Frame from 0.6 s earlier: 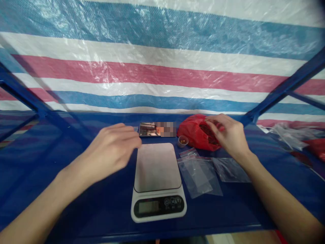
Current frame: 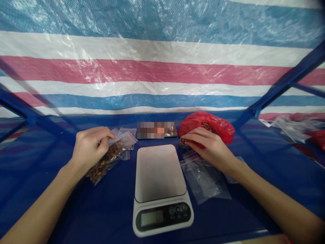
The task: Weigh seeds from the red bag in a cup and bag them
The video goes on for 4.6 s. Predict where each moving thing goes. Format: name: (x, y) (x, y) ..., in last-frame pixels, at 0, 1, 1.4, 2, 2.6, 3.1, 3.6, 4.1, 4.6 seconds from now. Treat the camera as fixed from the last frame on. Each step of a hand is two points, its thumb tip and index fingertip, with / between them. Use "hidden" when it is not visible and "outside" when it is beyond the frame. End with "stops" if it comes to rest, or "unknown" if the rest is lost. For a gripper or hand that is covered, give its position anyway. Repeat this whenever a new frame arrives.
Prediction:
red plastic bag of seeds: (206, 127) hidden hidden (202, 129) (202, 131) (207, 135) stops

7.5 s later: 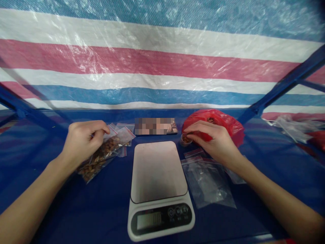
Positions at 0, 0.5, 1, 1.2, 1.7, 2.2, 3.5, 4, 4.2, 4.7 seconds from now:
left hand: (99, 128)/(109, 134) (100, 129)/(110, 135) (102, 131)/(111, 136) stops
right hand: (188, 134)/(185, 135) (214, 115)/(208, 118) (208, 125)/(200, 125) (209, 125)/(203, 125) unknown

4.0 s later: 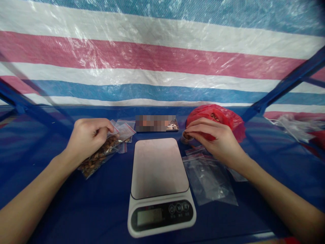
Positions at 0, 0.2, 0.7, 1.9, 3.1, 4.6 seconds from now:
right hand: (192, 131)/(185, 134) (202, 124)/(195, 128) (192, 144)/(195, 146) (191, 134)/(189, 138) (189, 136)/(188, 139) (213, 127)/(209, 128)

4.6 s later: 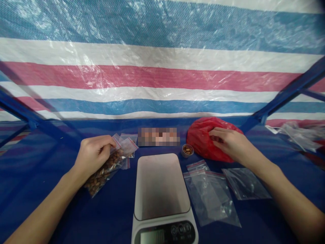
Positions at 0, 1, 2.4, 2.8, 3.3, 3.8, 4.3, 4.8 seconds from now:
right hand: (214, 140)/(210, 141) (214, 132)/(209, 134) (200, 145)/(192, 146) (191, 149)/(184, 151) (194, 148)/(186, 152) (199, 145)/(189, 146) (219, 133)/(212, 133) (214, 138)/(210, 140)

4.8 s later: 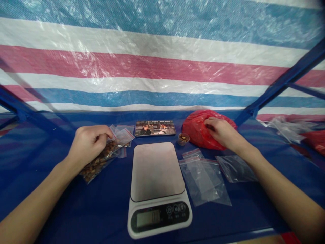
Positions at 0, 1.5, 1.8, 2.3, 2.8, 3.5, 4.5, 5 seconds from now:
right hand: (208, 128)/(205, 131) (184, 132)/(185, 129) (186, 131)/(187, 128) (186, 135)/(179, 135) (185, 136)/(180, 138) (189, 134)/(179, 138) (186, 139)/(184, 139) (186, 133)/(183, 134)

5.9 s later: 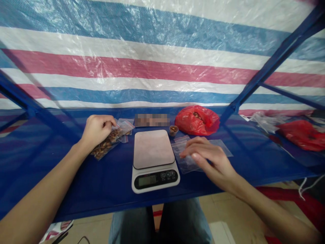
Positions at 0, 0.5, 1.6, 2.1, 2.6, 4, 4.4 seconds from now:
small clear plastic cup: (174, 131) (174, 131) (156, 143) (155, 146) stops
small clear zip bag: (181, 141) (181, 141) (181, 141) (181, 141) (181, 141) (181, 140) (162, 110)
left hand: (110, 124)/(116, 127) (111, 124)/(117, 128) (110, 124)/(117, 129) (109, 123)/(116, 127) (126, 125)/(126, 126) (119, 119)/(112, 126) (159, 107)/(162, 105)
right hand: (191, 152)/(181, 156) (183, 186)/(172, 185) (159, 147)/(155, 122) (183, 112)/(181, 108) (183, 118)/(177, 114) (178, 137)/(182, 139) (163, 96)/(168, 98)

